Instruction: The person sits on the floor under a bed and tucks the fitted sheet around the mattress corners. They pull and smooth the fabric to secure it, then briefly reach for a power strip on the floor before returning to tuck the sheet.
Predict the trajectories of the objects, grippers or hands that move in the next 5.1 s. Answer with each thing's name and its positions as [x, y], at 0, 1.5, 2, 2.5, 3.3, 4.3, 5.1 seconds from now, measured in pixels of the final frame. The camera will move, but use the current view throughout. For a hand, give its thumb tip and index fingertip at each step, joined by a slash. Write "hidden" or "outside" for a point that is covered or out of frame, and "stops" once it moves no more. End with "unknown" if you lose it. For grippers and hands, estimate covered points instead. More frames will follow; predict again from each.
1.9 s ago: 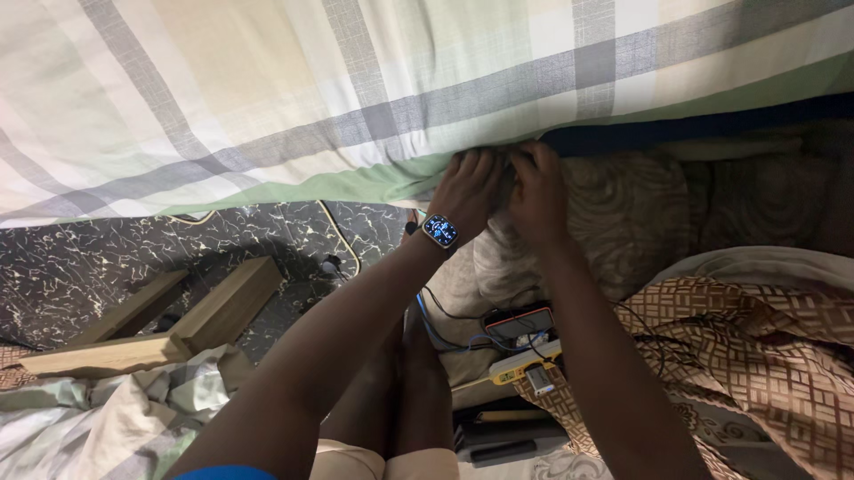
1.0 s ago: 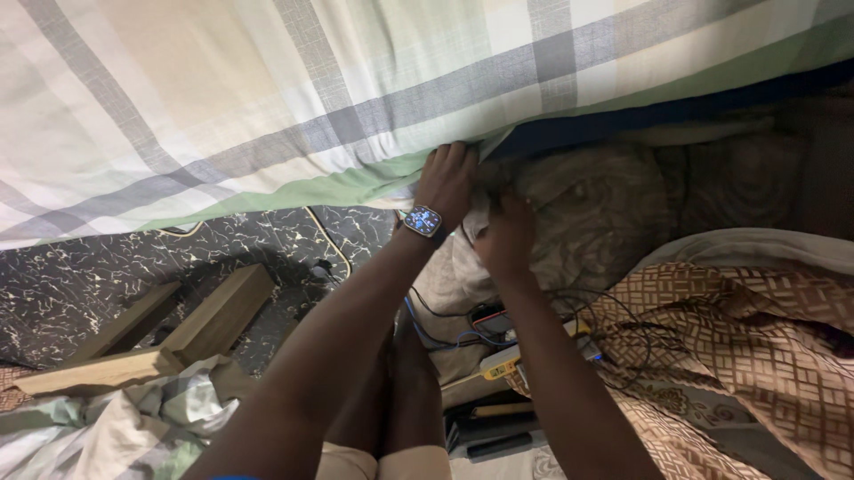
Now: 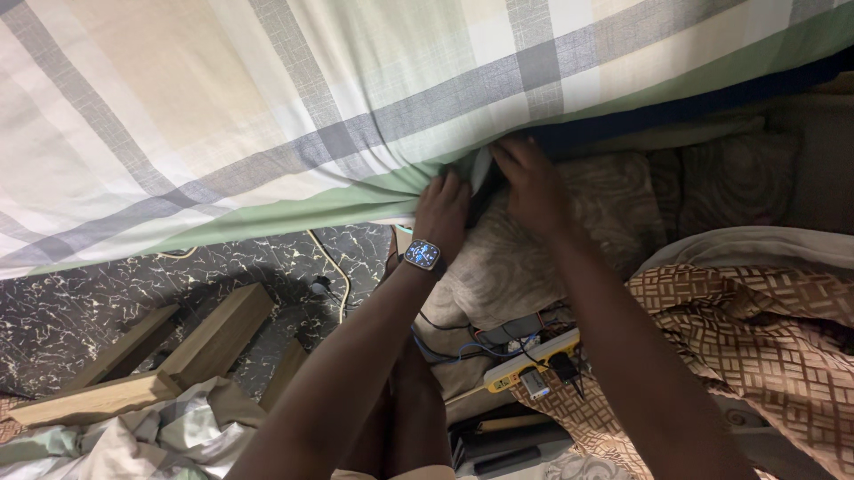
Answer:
green, cream and gray plaid fitted sheet: [347, 104] [350, 100] [357, 98] [363, 97] [352, 93] [346, 87] [350, 86]
left hand: [463, 204]/[467, 181] [404, 208]/[399, 189] [355, 216]/[349, 207] [311, 217]/[308, 212] [315, 250]/[312, 218] [480, 185]/[474, 137] [470, 174]/[463, 139]
right hand: [517, 176]/[491, 144] [432, 202]/[427, 186] [416, 216]/[428, 209] [412, 220]/[426, 204] [395, 231]/[391, 230] [516, 173]/[500, 134] [485, 165]/[481, 136]

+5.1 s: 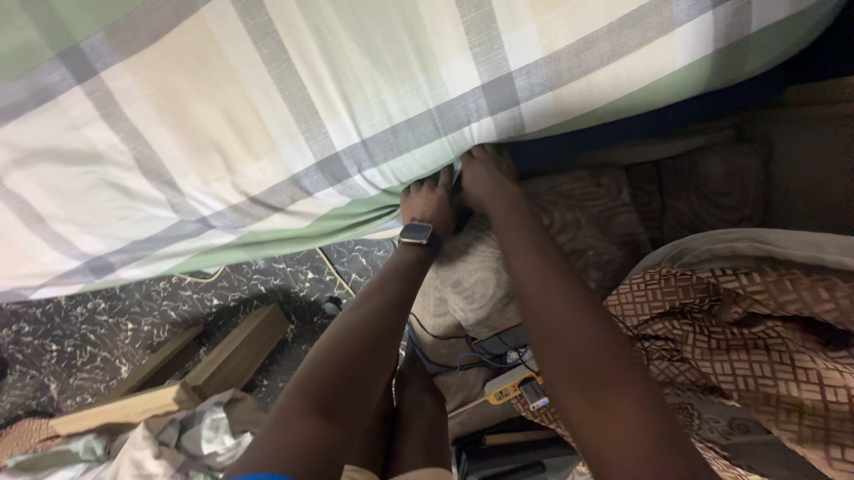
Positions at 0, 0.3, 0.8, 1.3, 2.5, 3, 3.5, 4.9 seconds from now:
green, cream and gray plaid fitted sheet: [336, 117] [335, 120] [331, 117] [326, 116] [337, 114] [339, 117] [348, 114] [357, 126]
left hand: [453, 192]/[445, 160] [451, 198]/[443, 162] [454, 197]/[441, 164] [450, 208]/[440, 167] [451, 208]/[433, 160] [414, 214]/[430, 165] [433, 217]/[404, 172] [415, 208]/[411, 182]
right hand: [467, 184]/[462, 156] [486, 202]/[464, 167] [455, 177]/[451, 170] [461, 200]/[447, 169] [435, 170]/[440, 168] [465, 221]/[448, 180] [459, 190]/[440, 161] [450, 212]/[431, 180]

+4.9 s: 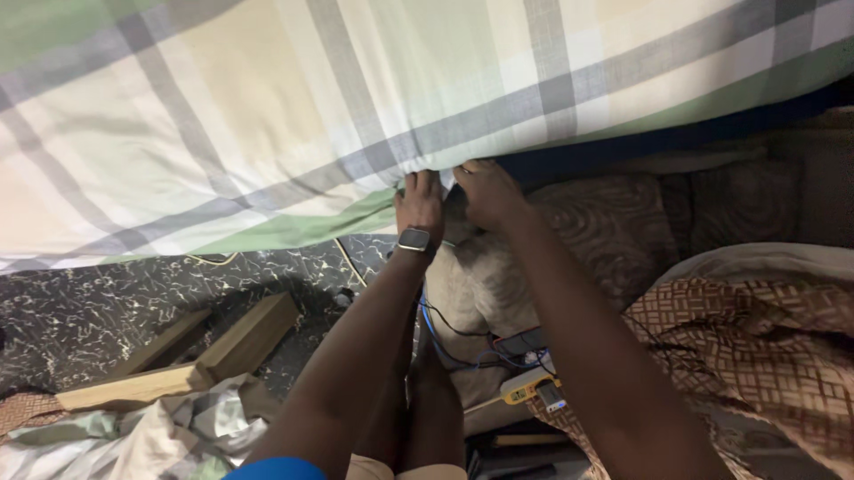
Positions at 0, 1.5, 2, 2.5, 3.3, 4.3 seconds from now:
green, cream and gray plaid fitted sheet: [384, 107] [356, 113] [389, 106] [374, 80] [376, 101] [376, 96]
left hand: [435, 194]/[434, 168] [426, 205]/[426, 172] [421, 203]/[433, 171] [417, 202]/[433, 167] [403, 200]/[403, 176] [393, 214]/[397, 190]
right hand: [471, 200]/[454, 167] [438, 202]/[440, 166] [439, 192]/[441, 174] [449, 219]/[437, 181] [430, 206]/[412, 173] [407, 215]/[397, 197]

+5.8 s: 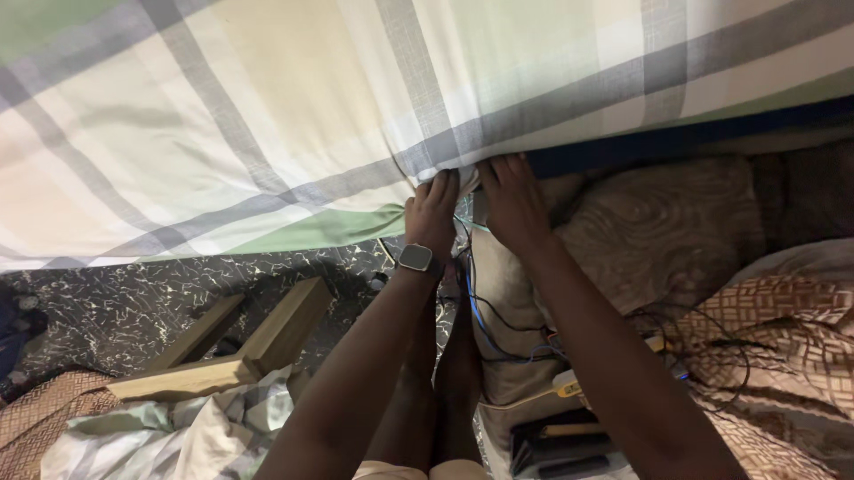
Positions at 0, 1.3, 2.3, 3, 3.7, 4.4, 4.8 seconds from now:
green, cream and gray plaid fitted sheet: [430, 99] [435, 98] [429, 111] [408, 115] [425, 107] [425, 108] [432, 109]
left hand: [445, 212]/[455, 170] [443, 221]/[447, 173] [442, 213]/[447, 179] [367, 242]/[372, 218] [369, 229]/[364, 218] [424, 217]/[429, 177] [421, 219]/[422, 186]
right hand: [498, 195]/[483, 164] [454, 209]/[461, 179] [471, 202]/[460, 180] [416, 246]/[398, 216] [394, 232]/[386, 227] [465, 207]/[451, 179] [468, 209]/[449, 182]

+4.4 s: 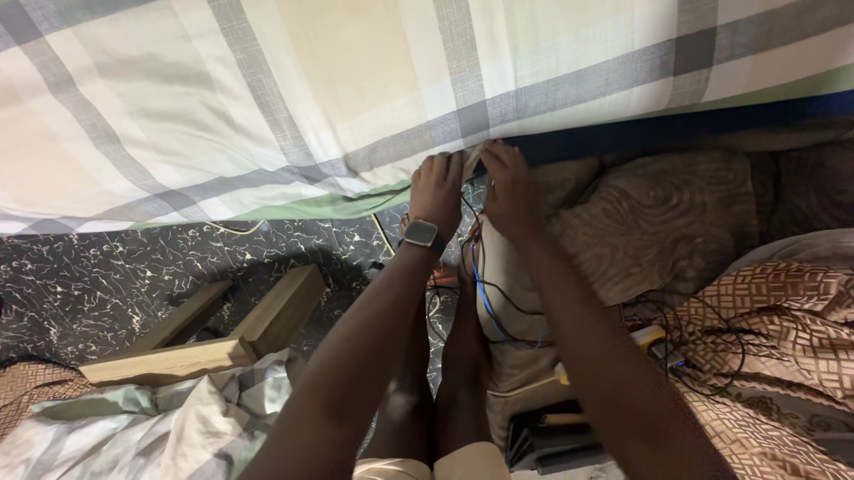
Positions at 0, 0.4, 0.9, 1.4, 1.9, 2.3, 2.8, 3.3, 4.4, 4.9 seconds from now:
left hand: [453, 190]/[461, 148] [445, 194]/[450, 159] [447, 196]/[451, 163] [445, 204]/[449, 156] [445, 204]/[450, 157] [446, 198]/[442, 156] [428, 192]/[439, 162] [426, 184]/[437, 166] [407, 198]/[420, 164] [405, 203]/[417, 163]
right hand: [497, 179]/[485, 150] [499, 182]/[481, 153] [495, 193]/[485, 159] [504, 186]/[481, 155] [487, 191]/[467, 162] [456, 183]/[460, 148] [493, 205]/[470, 169] [486, 183]/[462, 155] [490, 187]/[453, 157] [465, 199]/[440, 157]

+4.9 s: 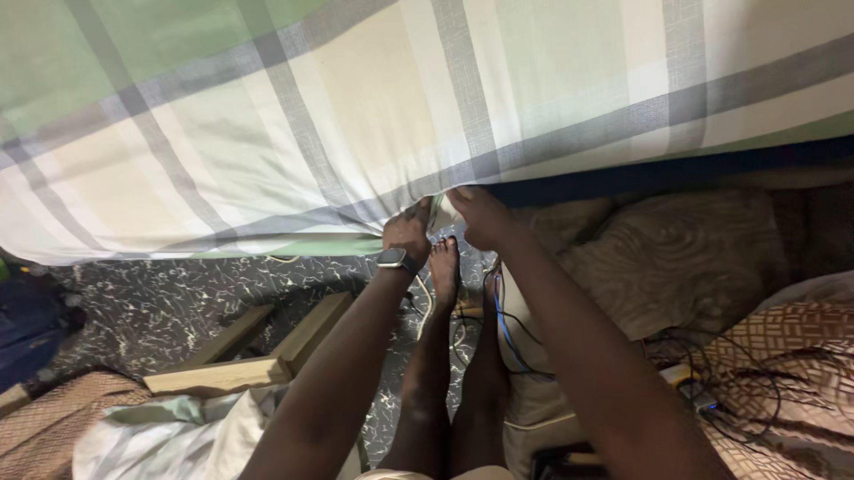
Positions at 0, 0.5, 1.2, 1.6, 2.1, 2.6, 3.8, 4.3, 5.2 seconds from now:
green, cream and gray plaid fitted sheet: [459, 109] [466, 112] [476, 111] [459, 104] [464, 107] [464, 110] [475, 122] stops
left hand: [415, 229]/[427, 192] [424, 237]/[426, 186] [427, 236]/[432, 193] [452, 234]/[429, 196] [438, 230]/[426, 189] [428, 226]/[421, 191] [421, 228]/[429, 210] [416, 223]/[427, 197] [419, 216]/[424, 192]
right hand: [470, 227]/[447, 187] [478, 217]/[449, 187] [515, 221]/[503, 195] [492, 207]/[489, 187] [497, 202]/[489, 182] [486, 208]/[456, 182] [479, 216]/[457, 185] [489, 226]/[453, 197] [443, 227]/[442, 211]

